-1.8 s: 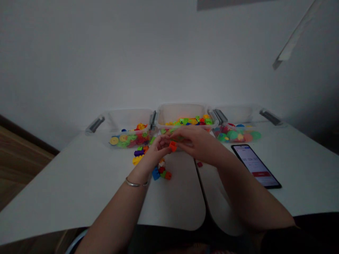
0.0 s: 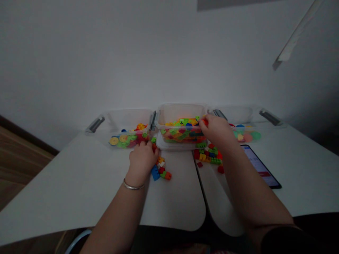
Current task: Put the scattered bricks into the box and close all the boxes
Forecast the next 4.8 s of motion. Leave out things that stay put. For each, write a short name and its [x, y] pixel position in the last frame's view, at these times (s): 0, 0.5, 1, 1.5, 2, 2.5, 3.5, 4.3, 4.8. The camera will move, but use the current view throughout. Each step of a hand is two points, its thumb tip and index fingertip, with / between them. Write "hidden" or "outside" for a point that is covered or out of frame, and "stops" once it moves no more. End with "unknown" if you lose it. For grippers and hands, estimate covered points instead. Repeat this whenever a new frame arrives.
small red brick: hidden hidden [157, 150] [164, 152] [172, 154] [175, 156] [205, 121] [201, 122] hidden
small orange brick: hidden hidden hidden hidden hidden hidden [171, 154] [170, 154] [170, 140]
long blue brick: [155, 172] [155, 172] [156, 175] [158, 178] [157, 181] stops
left hand: [157, 148]/[151, 147] [158, 150]/[152, 147] [158, 151]/[151, 148] [164, 153]/[158, 152] [164, 151]/[164, 151] [166, 152]/[167, 151] [167, 155]/[170, 152] [168, 156]/[169, 155] [171, 143]/[167, 143]
right hand: [200, 121]/[202, 123] [198, 122]/[199, 120] [194, 123]/[193, 120] [175, 154]/[173, 153] [174, 154]/[173, 154] [176, 155]/[173, 157] [202, 120]/[201, 120] [197, 121]/[199, 122] [184, 130]/[181, 122]

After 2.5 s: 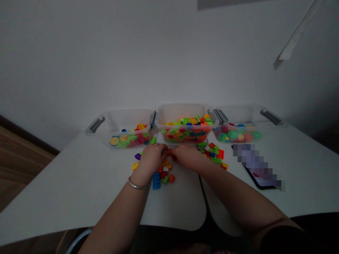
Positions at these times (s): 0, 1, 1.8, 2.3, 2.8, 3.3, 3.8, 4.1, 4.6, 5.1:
small red brick: [174, 157] [204, 121] [199, 123] hidden hidden hidden hidden hidden hidden hidden
small orange brick: hidden [169, 154] [169, 155] [168, 140] [172, 144] [179, 134] [206, 120] [202, 123] hidden hidden
left hand: [165, 152]/[166, 151] [166, 155]/[169, 153] [167, 156]/[168, 155] [170, 143]/[166, 143] [172, 143]/[168, 138] [166, 140]/[165, 137] [154, 145]/[151, 142] [154, 148]/[150, 147] [152, 147]/[152, 144] [152, 152]/[149, 152]
right hand: [174, 155]/[172, 157] [200, 120]/[200, 121] [195, 122]/[198, 123] [182, 131]/[179, 123] [168, 147]/[163, 142] [177, 137]/[172, 133] [207, 123]/[201, 121] [203, 123]/[200, 124] [201, 123]/[199, 124] [200, 122]/[199, 118]

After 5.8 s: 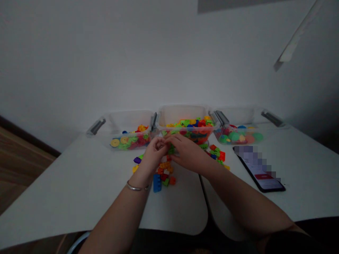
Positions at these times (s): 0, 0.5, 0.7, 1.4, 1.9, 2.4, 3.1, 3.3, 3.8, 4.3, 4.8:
long green brick: [172, 150] [173, 148] [174, 142] [203, 122] [196, 127] [194, 128] hidden hidden hidden hidden hidden
lime green brick: hidden hidden hidden hidden hidden [162, 149] [165, 150] [170, 144] [176, 145] [181, 139] [206, 120]
purple brick: [137, 160] [137, 160] [137, 160] hidden hidden hidden [163, 154] [168, 148] [171, 147] [175, 149] [173, 149]
long yellow brick: [135, 169] [135, 169] [135, 169] [149, 169] [153, 175] stops
left hand: [173, 145]/[166, 144] [172, 144]/[165, 143] [169, 142]/[164, 143] [146, 150]/[143, 153] [158, 154]/[156, 155] [157, 154]/[165, 153] [158, 154]/[162, 151] [164, 148]/[167, 145] [168, 148]/[172, 144] stops
right hand: [171, 154]/[163, 144] [174, 152]/[163, 142] [179, 148]/[166, 139] [209, 123]/[198, 120] [200, 126]/[195, 125] [197, 126]/[193, 125] [198, 125]/[192, 120] [188, 131]/[181, 130] [173, 148]/[171, 143] [177, 142]/[177, 138] [205, 123]/[201, 119]

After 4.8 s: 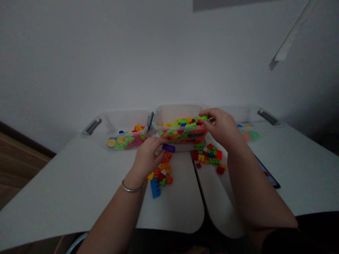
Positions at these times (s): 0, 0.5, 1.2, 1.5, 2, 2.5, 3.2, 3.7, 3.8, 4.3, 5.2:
lime green brick: [203, 119] [193, 125] [192, 124] hidden hidden hidden hidden hidden hidden hidden hidden
purple brick: [169, 148] [170, 148] [169, 147] [168, 145] [170, 146] [171, 144] [200, 121] [194, 126] [193, 127] stops
left hand: [163, 148]/[167, 145] [164, 148]/[167, 145] [164, 147]/[167, 144] [163, 147]/[165, 142] [163, 148]/[164, 145] [166, 148]/[166, 138] [166, 150]/[168, 147] [165, 150]/[166, 149] [164, 149]/[165, 148] [169, 155]/[171, 154] [164, 156]/[163, 156]
right hand: [202, 121]/[197, 117] [192, 129]/[190, 123] [190, 129]/[187, 118] [178, 136]/[172, 129] [170, 150]/[166, 146] [173, 144]/[169, 143] [201, 123]/[196, 121] [197, 124]/[194, 125] [195, 125]/[192, 125] [190, 128]/[188, 123] [172, 154]/[171, 157]

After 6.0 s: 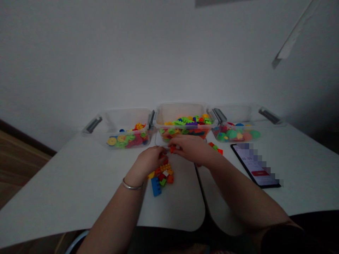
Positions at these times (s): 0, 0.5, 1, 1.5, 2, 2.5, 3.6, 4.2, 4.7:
small orange brick: [173, 149] [208, 113] [204, 122] hidden hidden hidden hidden hidden hidden
small orange brick: hidden hidden hidden hidden [165, 158] [168, 149] [175, 140] [200, 122] hidden
left hand: [165, 157]/[166, 156] [165, 158]/[165, 157] [165, 157]/[166, 156] [166, 159]/[169, 156] [166, 159]/[169, 156] [168, 151]/[170, 146] [166, 142]/[166, 136] [161, 138]/[163, 136] [161, 138]/[163, 136]
right hand: [174, 150]/[170, 148] [210, 115]/[203, 112] [201, 123]/[197, 124] [200, 124]/[201, 128] [194, 127]/[197, 128] [185, 131]/[181, 129] [177, 141]/[170, 139] [203, 120]/[197, 121] [198, 123]/[198, 126]

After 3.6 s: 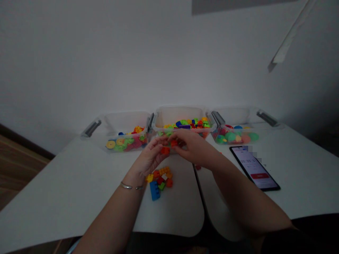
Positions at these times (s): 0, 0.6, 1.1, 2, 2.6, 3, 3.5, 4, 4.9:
small orange brick: [174, 143] [199, 125] hidden hidden hidden hidden hidden hidden hidden
small orange brick: [165, 151] [160, 147] [161, 146] [166, 146] [175, 139] [199, 124] hidden hidden hidden
small yellow brick: [166, 171] [166, 171] [166, 171] [166, 171] [166, 171] [166, 171] [169, 168] [171, 167] [167, 147]
left hand: [165, 146]/[166, 139] [160, 142]/[162, 140] [160, 141]/[162, 140] [165, 144]/[164, 139] [167, 145]/[166, 141] [166, 161]/[166, 157] [168, 167]/[170, 168] [172, 169]/[174, 166] [172, 152]/[168, 141]
right hand: [176, 145]/[169, 142] [202, 123]/[196, 124] [197, 126]/[197, 130] [168, 150]/[166, 147] [175, 141]/[173, 142] [199, 123]/[195, 126] [196, 125]/[192, 126] [193, 127]/[190, 127] [170, 152]/[162, 151]

